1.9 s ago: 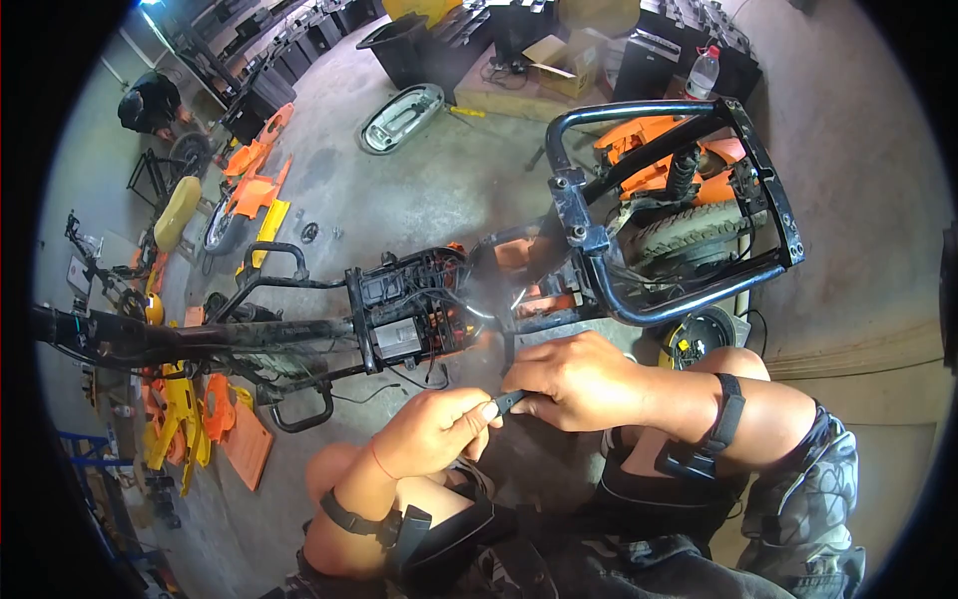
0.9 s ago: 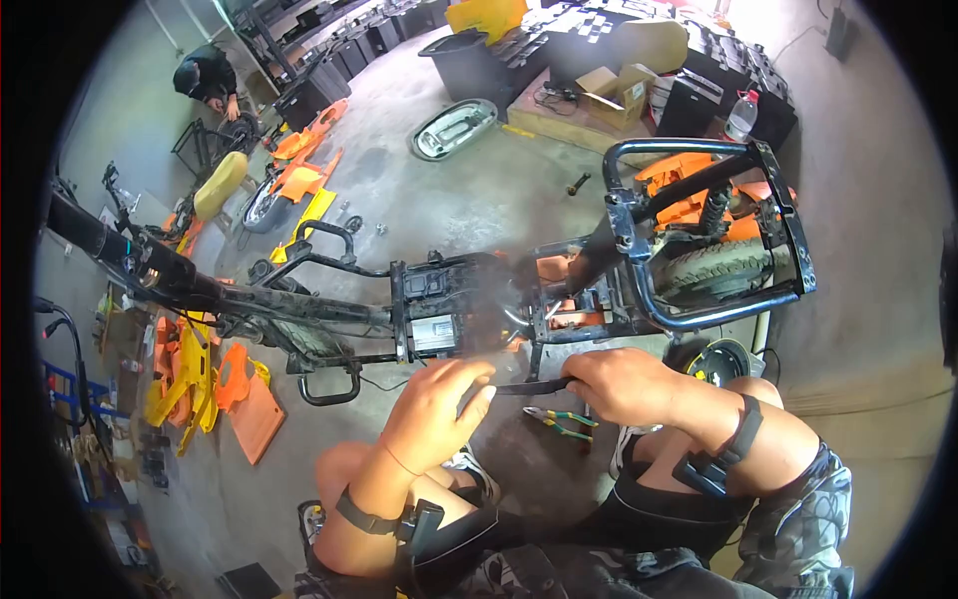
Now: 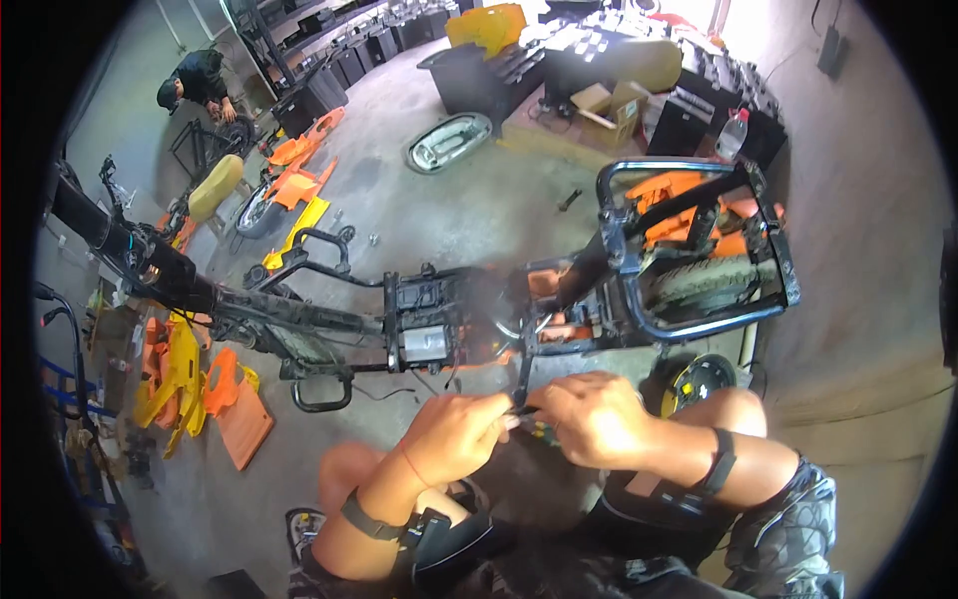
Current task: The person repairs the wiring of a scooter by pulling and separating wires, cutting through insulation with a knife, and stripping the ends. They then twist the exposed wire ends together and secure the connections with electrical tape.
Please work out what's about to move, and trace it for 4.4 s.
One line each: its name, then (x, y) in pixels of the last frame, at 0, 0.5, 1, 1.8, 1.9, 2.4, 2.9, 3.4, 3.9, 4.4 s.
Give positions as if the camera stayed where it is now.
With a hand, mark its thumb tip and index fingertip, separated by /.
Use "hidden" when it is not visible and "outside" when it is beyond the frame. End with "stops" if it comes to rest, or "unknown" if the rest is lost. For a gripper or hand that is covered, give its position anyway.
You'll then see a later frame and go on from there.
black-handled knife: (528, 412) (527, 398) (534, 388) (532, 396) (531, 398) (531, 389) (535, 396) (540, 398) (543, 410) (537, 412)
left hand: (508, 420)/(498, 422) (516, 408)/(501, 416) (521, 397)/(512, 405) (523, 410)/(508, 411) (523, 409)/(510, 407) (519, 401)/(506, 397) (516, 406)/(511, 405) (522, 405)/(513, 405) (531, 414)/(517, 414) (523, 419)/(514, 405)
right hand: (556, 418)/(540, 401) (551, 408)/(544, 391) (561, 398)/(551, 381) (550, 409)/(545, 390) (549, 408)/(544, 388) (551, 402)/(548, 386) (557, 412)/(552, 390) (557, 408)/(557, 387) (551, 428)/(558, 408) (543, 426)/(563, 416)

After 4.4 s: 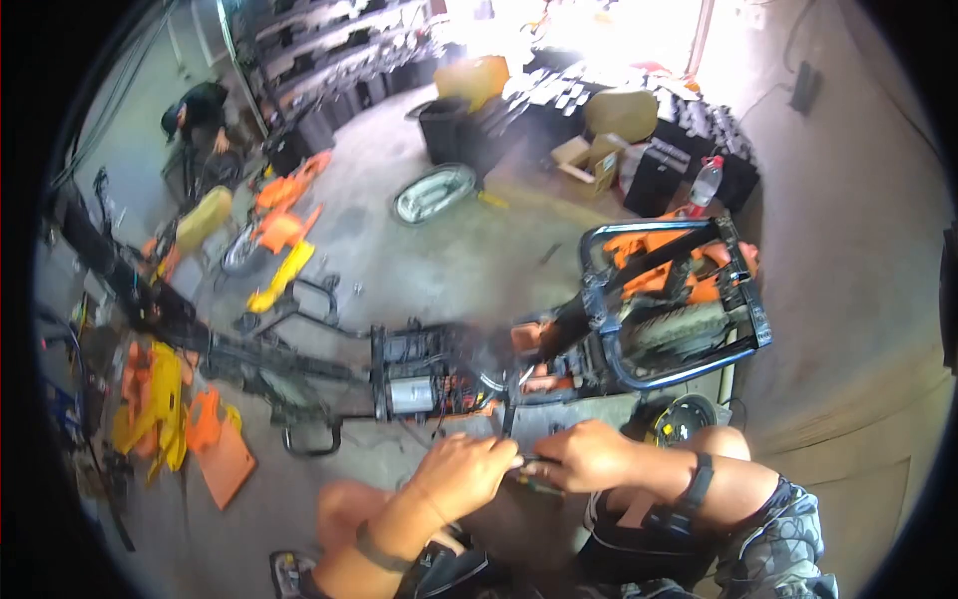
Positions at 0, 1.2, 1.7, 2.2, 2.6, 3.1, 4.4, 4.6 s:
black-handled knife: (527, 458) (542, 434) (543, 382) (530, 392) (511, 388) (511, 385) (506, 375) (507, 375)
black sheathed cable: hidden hidden (474, 393) (504, 406) (505, 399) stops
left hand: (514, 465)/(505, 453) (424, 377)/(414, 350) (470, 391)/(474, 399) (494, 409)/(498, 407) (497, 413)/(503, 400) (498, 408)/(506, 392) stops
right hand: (533, 471)/(551, 461) (561, 443)/(560, 436) (550, 413)/(553, 388) (538, 414)/(538, 402) (521, 397)/(521, 400) (519, 386)/(519, 399) (513, 380)/(510, 396) (513, 379)/(509, 393)

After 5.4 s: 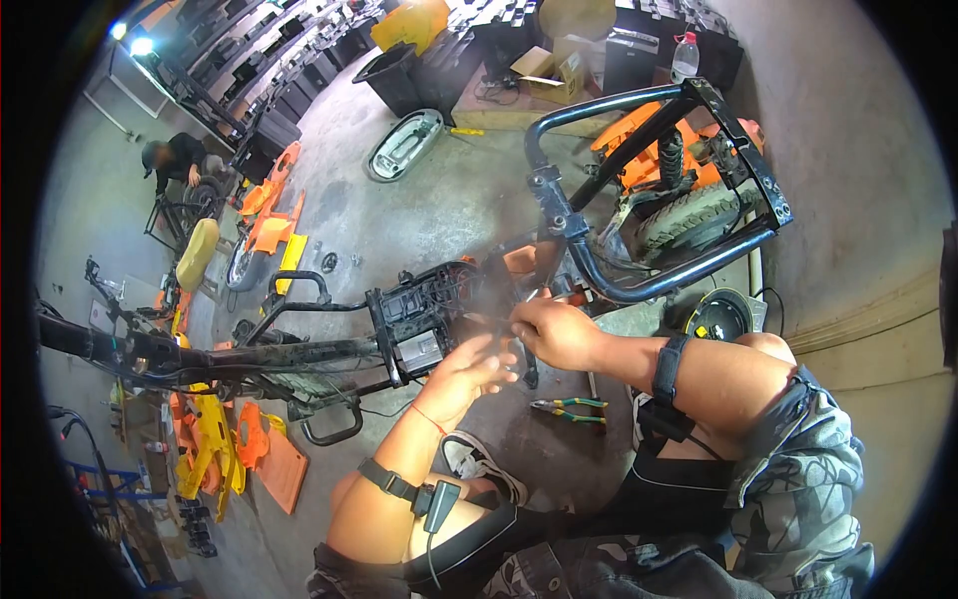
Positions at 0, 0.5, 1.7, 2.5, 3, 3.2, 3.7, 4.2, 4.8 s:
left hand: (494, 359)/(498, 338) (498, 354)/(502, 333) (499, 355)/(506, 338) (511, 363)/(513, 344) (512, 362)/(513, 342) (511, 360)/(512, 345) (509, 360)/(514, 347) (507, 357)/(510, 342) (509, 358)/(515, 349)

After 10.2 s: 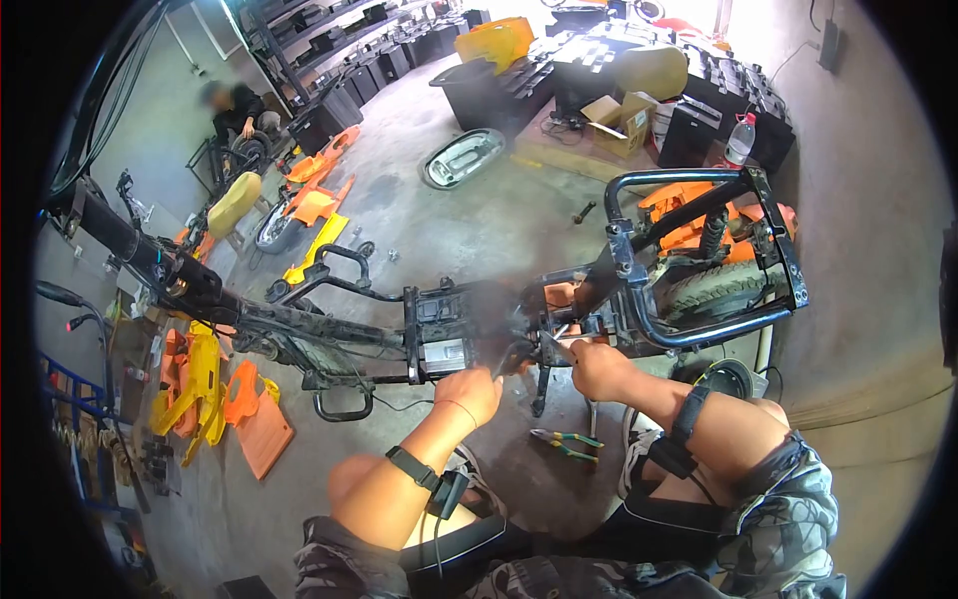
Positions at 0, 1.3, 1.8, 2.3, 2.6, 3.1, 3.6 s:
black-handled knife: (567, 352) (544, 396) (543, 384) (542, 376) (543, 375) (542, 371) (545, 379)
black sheathed cable: (500, 364) (520, 373) (522, 370) (521, 364) stops
left hand: (500, 380)/(482, 386) (527, 382)/(517, 380) (527, 384)/(518, 378) (524, 377)/(519, 369) stops
right hand: (581, 369)/(577, 355) (570, 406)/(544, 394) (548, 394)/(552, 382) (543, 387)/(559, 380) stops

